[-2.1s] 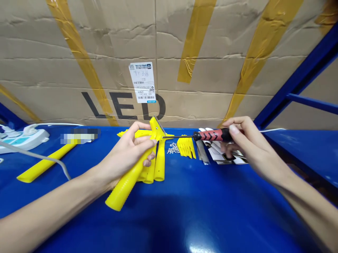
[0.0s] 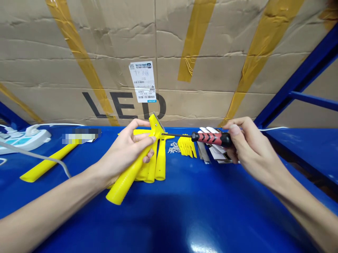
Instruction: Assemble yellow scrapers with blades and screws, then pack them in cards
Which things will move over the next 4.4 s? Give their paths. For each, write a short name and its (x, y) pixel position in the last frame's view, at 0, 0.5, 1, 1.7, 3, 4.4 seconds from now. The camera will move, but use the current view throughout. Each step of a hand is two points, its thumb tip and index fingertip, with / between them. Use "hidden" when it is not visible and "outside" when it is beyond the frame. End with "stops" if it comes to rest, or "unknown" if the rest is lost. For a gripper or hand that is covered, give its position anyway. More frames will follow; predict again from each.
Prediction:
left hand: (159, 137)/(153, 127) (159, 137)/(152, 127) (159, 138)/(152, 128) (157, 137)/(150, 127) (161, 142)/(156, 135) (160, 139)/(151, 132)
right hand: (225, 129)/(224, 131) (221, 134)/(223, 129) (219, 134)/(220, 129) (213, 134)/(212, 137) (226, 139)/(224, 135) (226, 128)/(222, 128)

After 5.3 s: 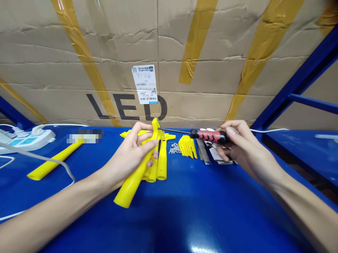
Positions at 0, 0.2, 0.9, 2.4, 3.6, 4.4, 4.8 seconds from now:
yellow scraper: (142, 164) (141, 163) (142, 164) (141, 165) (140, 168) (138, 160) (143, 156)
red and black screwdriver: (202, 134) (202, 134) (203, 134) (202, 134) (205, 137) (213, 126) (212, 144)
left hand: (164, 139)/(154, 131) (164, 137)/(154, 128) (164, 139)/(155, 131) (162, 139)/(154, 132) (164, 142)/(155, 136) (166, 131)/(158, 122) (170, 135)/(167, 130)
right hand: (224, 129)/(224, 130) (225, 127)/(222, 132) (225, 128)/(222, 132) (226, 129)/(223, 132) (223, 139)/(222, 136) (231, 118)/(224, 132) (210, 148)/(203, 138)

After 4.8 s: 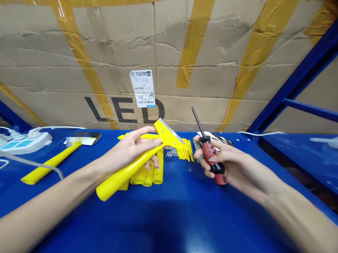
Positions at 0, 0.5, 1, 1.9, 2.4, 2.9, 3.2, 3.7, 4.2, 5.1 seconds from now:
yellow scraper: (138, 160) (150, 165) (137, 143) (169, 162) (164, 157) (150, 130) (146, 128) (132, 122) (129, 122) (145, 128)
red and black screwdriver: (208, 148) (212, 147) (204, 164) (207, 181) stops
black and white packaging card: hidden hidden hidden (217, 141) (219, 128) (194, 147) (187, 148) (182, 129) (170, 128) (166, 136)
left hand: (165, 139)/(163, 133) (173, 155)/(177, 149) (154, 127)/(154, 123) (186, 147)/(181, 140) (173, 141)/(176, 136) (151, 125)/(150, 120) (154, 126)/(150, 122) (137, 117)/(132, 113) (133, 115)/(126, 113) (149, 123)/(148, 116)
right hand: (205, 152)/(198, 142) (193, 153)/(198, 157) (200, 171)/(200, 167) (223, 145)/(215, 142) (232, 127)/(226, 123) (199, 143)/(202, 147) (189, 148)/(194, 154) (185, 130)/(190, 141) (172, 127)/(179, 134) (166, 143)/(170, 125)

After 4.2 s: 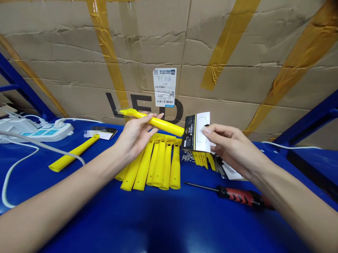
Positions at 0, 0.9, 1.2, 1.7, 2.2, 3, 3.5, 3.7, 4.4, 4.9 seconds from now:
yellow scraper: (154, 122) (173, 131) (188, 126) (218, 162) (196, 146) (78, 145) (80, 147) (80, 144) (72, 151) (72, 151)
black and white packaging card: (197, 132) (192, 140) (205, 133) (194, 147) (211, 101) (108, 122) (101, 129) (97, 131) stops
left hand: (155, 114)/(149, 112) (173, 125)/(172, 117) (164, 115)/(168, 113) (185, 136)/(181, 130) (167, 108)/(184, 120) (83, 146)/(79, 147) (83, 149)/(90, 141) (77, 149)/(90, 138) (118, 145)/(126, 145) (192, 152)/(192, 151)
right hand: (200, 131)/(205, 140) (192, 148)/(194, 128) (204, 141)/(205, 124) (198, 154)/(189, 137) (209, 104)/(202, 101) (113, 118)/(116, 120) unknown

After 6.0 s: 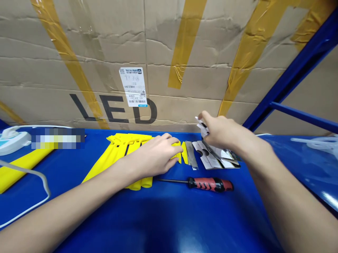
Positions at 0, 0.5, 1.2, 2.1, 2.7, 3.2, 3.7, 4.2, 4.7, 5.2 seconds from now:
bunch of black and white packaging cards: (203, 128) (208, 145) hidden hidden (225, 147) stops
yellow scraper: hidden hidden (139, 170) (140, 157) (150, 141) (147, 144) (147, 144) (140, 147) (137, 147) (136, 148)
metal scraper blade: hidden hidden hidden (192, 160) (192, 160) (192, 160) (195, 161) (185, 151) (167, 146) (168, 150)
left hand: (176, 157)/(178, 154) (179, 159)/(181, 154) (159, 149)/(161, 152) (150, 139)/(145, 132) (165, 139)/(165, 132) (162, 144)/(164, 136) (163, 144)/(164, 137) (152, 149)/(153, 144) (150, 151)/(150, 144) (150, 153)/(146, 149)
right hand: (207, 138)/(201, 121) (198, 152)/(200, 138) (191, 151)/(187, 149) (184, 144)/(185, 143) (190, 149)/(188, 143) (191, 148)/(190, 145) (191, 149)/(190, 145) (178, 144)/(176, 135) (162, 141)/(171, 142) (162, 137)/(164, 137)

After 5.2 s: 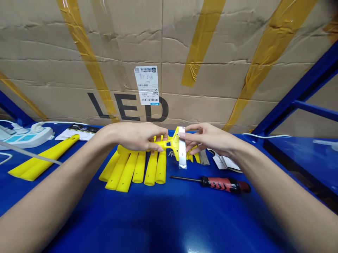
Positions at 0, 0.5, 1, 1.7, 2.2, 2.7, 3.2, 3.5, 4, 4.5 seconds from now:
metal scraper blade: (182, 148) (183, 181) (187, 186) (182, 147) (181, 148) (182, 147) (182, 146) (180, 146) (180, 147) (180, 149)
left hand: (164, 150)/(160, 146) (159, 150)/(157, 146) (156, 151)/(155, 146) (161, 153)/(159, 149) (162, 152)/(158, 150) stops
right hand: (177, 134)/(177, 135) (186, 159)/(193, 157) (185, 174)/(187, 172) (175, 141)/(183, 138) (173, 142)/(175, 139) (175, 141)/(177, 136) (173, 137)/(175, 127) (188, 128)/(188, 128) (197, 153)/(194, 143) (196, 151)/(193, 144)

